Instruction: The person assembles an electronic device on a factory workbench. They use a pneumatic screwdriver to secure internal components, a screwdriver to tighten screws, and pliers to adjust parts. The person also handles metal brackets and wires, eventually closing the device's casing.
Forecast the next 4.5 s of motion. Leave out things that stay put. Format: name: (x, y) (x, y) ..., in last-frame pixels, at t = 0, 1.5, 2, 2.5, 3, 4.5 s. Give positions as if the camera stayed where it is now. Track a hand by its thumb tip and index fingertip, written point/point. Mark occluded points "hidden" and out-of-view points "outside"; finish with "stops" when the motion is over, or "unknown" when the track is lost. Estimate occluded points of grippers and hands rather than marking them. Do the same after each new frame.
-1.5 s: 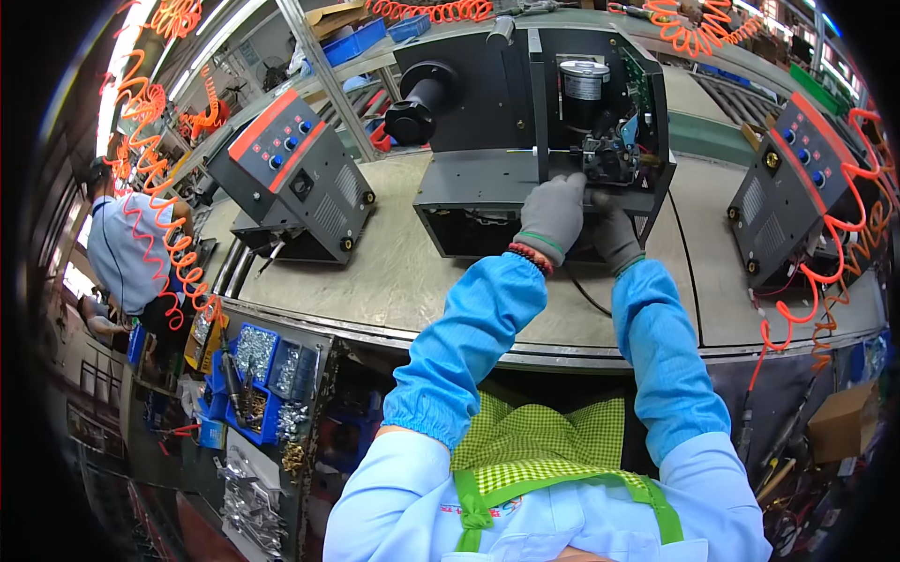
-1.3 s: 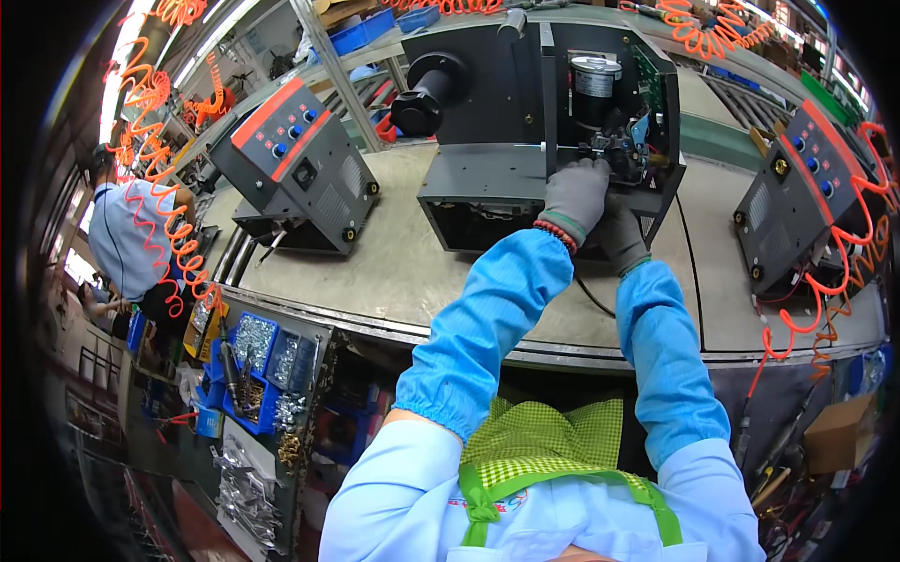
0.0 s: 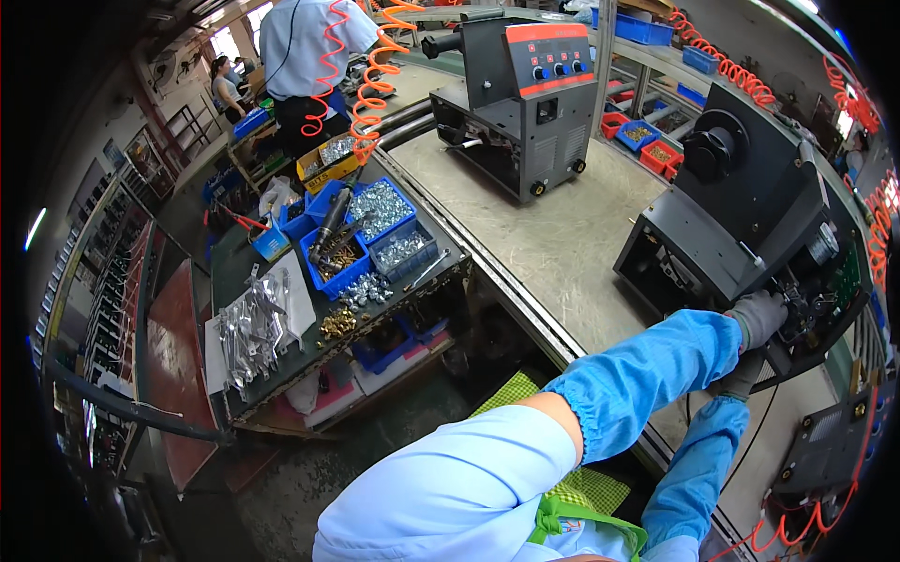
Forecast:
right hand: (755, 345)/(747, 324) (751, 326)/(745, 311) (750, 325)/(744, 312) (745, 325)/(739, 312) (745, 322)/(740, 311) (706, 312)/(710, 308)

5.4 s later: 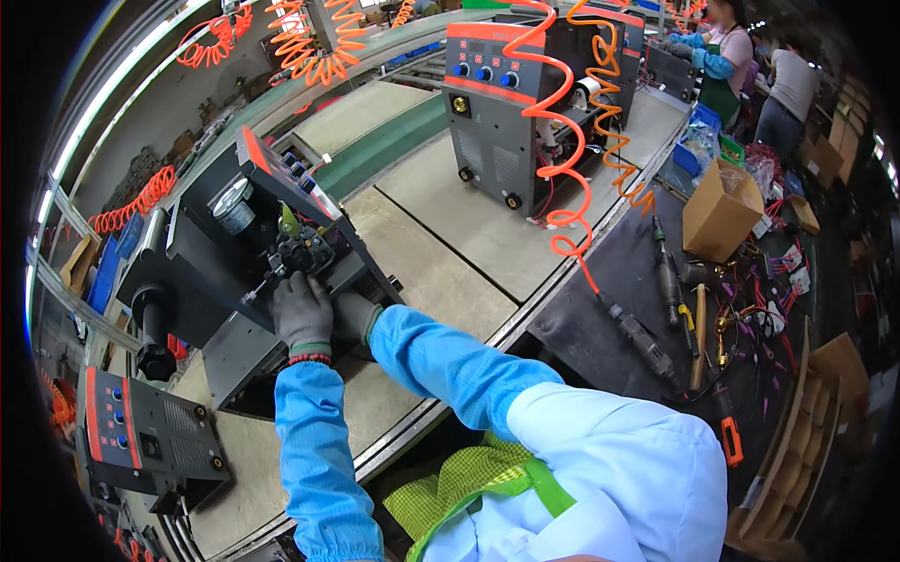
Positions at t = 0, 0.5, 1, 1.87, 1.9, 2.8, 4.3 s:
left hand: (310, 278)/(299, 277) (304, 280)/(292, 279) (308, 282)/(294, 279) (298, 308)/(288, 278) (295, 311)/(291, 279) (282, 302)/(278, 275) (288, 291)/(283, 265)
right hand: (317, 322)/(318, 319) (309, 325)/(308, 318) (310, 328)/(306, 319) (361, 294)/(361, 295) (365, 283)/(368, 276) (341, 246)/(339, 210) (668, 269)/(650, 270)

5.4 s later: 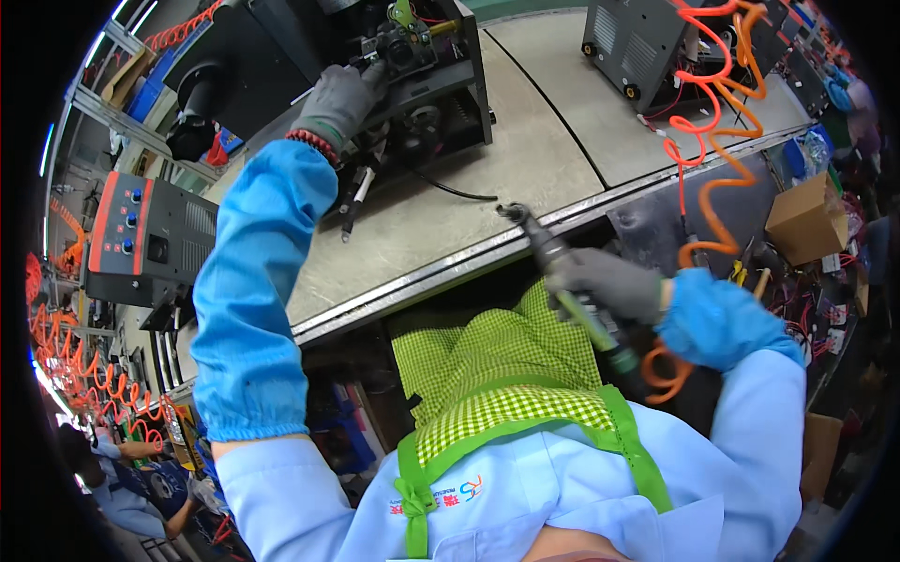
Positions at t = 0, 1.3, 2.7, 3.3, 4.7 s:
pneumatic ratchet with green band: (570, 288) (415, 192) (412, 187) (417, 185) (401, 197)
left hand: (371, 83)/(378, 66) (379, 95)/(375, 71) (379, 98)/(380, 75) (370, 168)/(384, 133) (238, 410)/(235, 407)
right hand: (559, 286)/(557, 287) (396, 143)/(393, 155) (404, 141)/(397, 157) (413, 131)/(406, 146) (432, 105)/(427, 122)

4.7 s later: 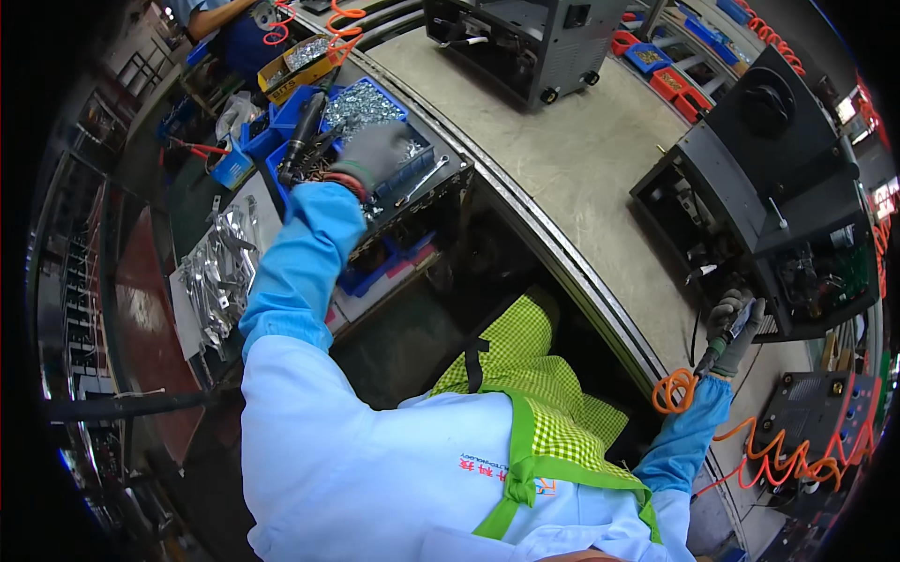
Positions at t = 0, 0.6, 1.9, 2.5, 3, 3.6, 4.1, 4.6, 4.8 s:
pneumatic ratchet with green band: (731, 330) (727, 328) (704, 318) (703, 320) stops
small steel combination wrench: (422, 181) (451, 169) (758, 257) (756, 278) stops
left hand: (397, 142)/(395, 136) (443, 170)/(443, 167) (740, 260)/(740, 252) (774, 267)/(757, 278) stops
right hand: (760, 302)/(749, 302) (760, 302)/(750, 299) (740, 291)/(725, 288) stops

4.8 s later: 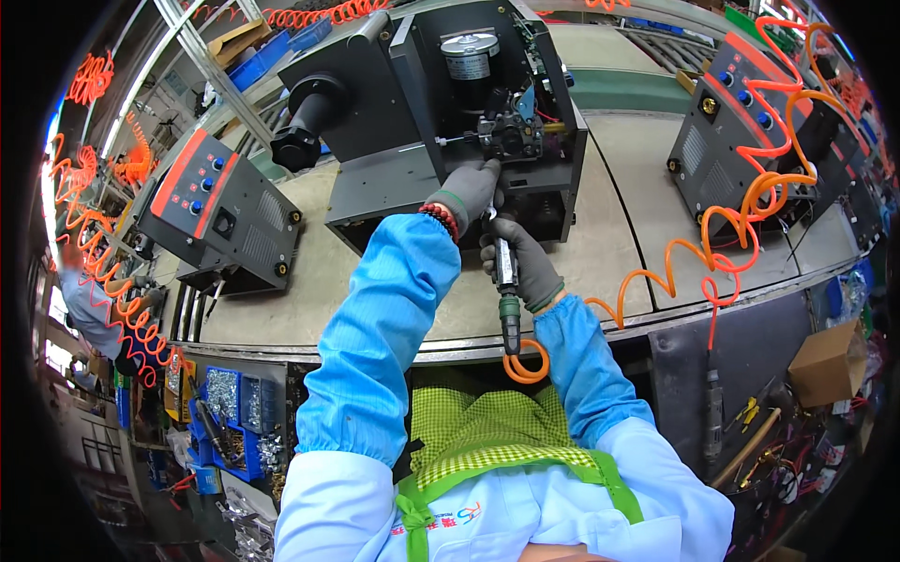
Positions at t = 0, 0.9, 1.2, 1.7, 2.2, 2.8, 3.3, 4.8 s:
pneumatic ratchet with green band: (506, 275) (509, 293) (517, 274) (527, 273) (529, 273) (531, 270) (535, 272) (543, 332)
small steel combination wrench: (494, 192) (492, 190) (518, 190) (527, 187) (525, 188) (528, 186) (533, 189) (546, 184)
left hand: (497, 162)/(501, 187) (497, 163)/(505, 185) (526, 161)/(531, 182) (532, 156)/(540, 174) (528, 157)/(537, 178) (533, 157)/(541, 172) (535, 159)/(543, 174) (542, 159)/(544, 170)
right hand: (498, 224)/(487, 237) (508, 236)/(499, 254) (520, 222)/(510, 231) (527, 221)/(516, 229) (525, 219)/(516, 225) (528, 221)/(519, 227) (529, 222)/(520, 226) (548, 273)/(539, 294)

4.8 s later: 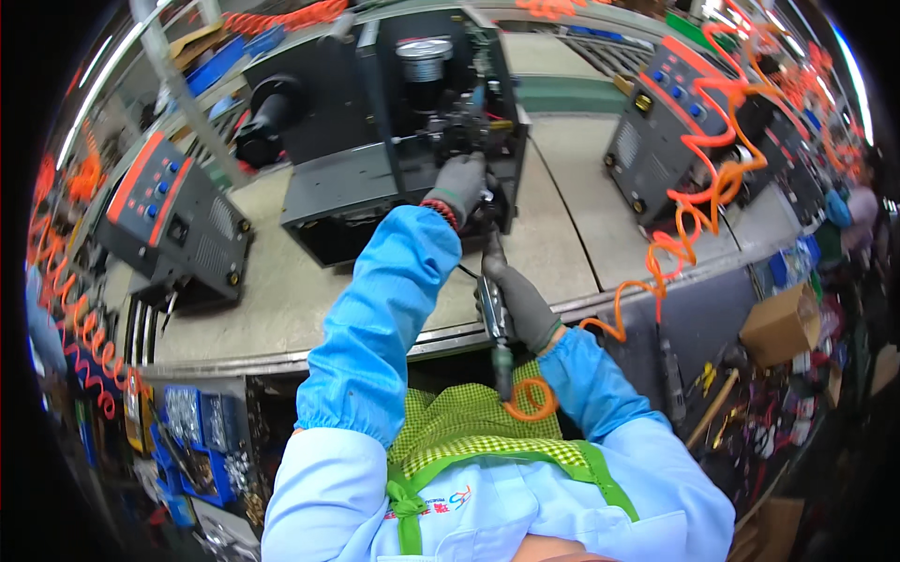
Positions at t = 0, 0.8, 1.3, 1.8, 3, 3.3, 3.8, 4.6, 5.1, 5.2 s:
pneumatic ratchet with green band: (495, 316) (703, 351) stops
small steel combination wrench: (485, 183) (462, 288) (247, 402) hidden (216, 407) (216, 407) (216, 407) hidden hidden hidden
long steel open-end wrench: hidden hidden hidden hidden hidden (184, 460) (119, 438) (539, 187) (530, 159) (523, 158)
steel wrench with wide head: hidden hidden hidden hidden hidden hidden (137, 445) (412, 237) (418, 149) (424, 141)
left hand: (482, 158)/(483, 169) (454, 293)/(462, 292) (251, 421)/(242, 412) (187, 416)/(181, 413) (195, 452)/(185, 444) (185, 455)/(178, 457) (127, 441)/(123, 434) (422, 222)/(440, 229) (404, 114)/(423, 124) (405, 97)/(427, 109)
right hand: (494, 260)/(487, 282) (717, 338)/(705, 326) (719, 349)/(711, 339) (729, 211)/(733, 195) (525, 276)/(512, 260) (528, 282)/(515, 266) (443, 317)/(428, 299) (559, 239)/(549, 233) (553, 195)/(547, 169) (548, 197)/(539, 169)

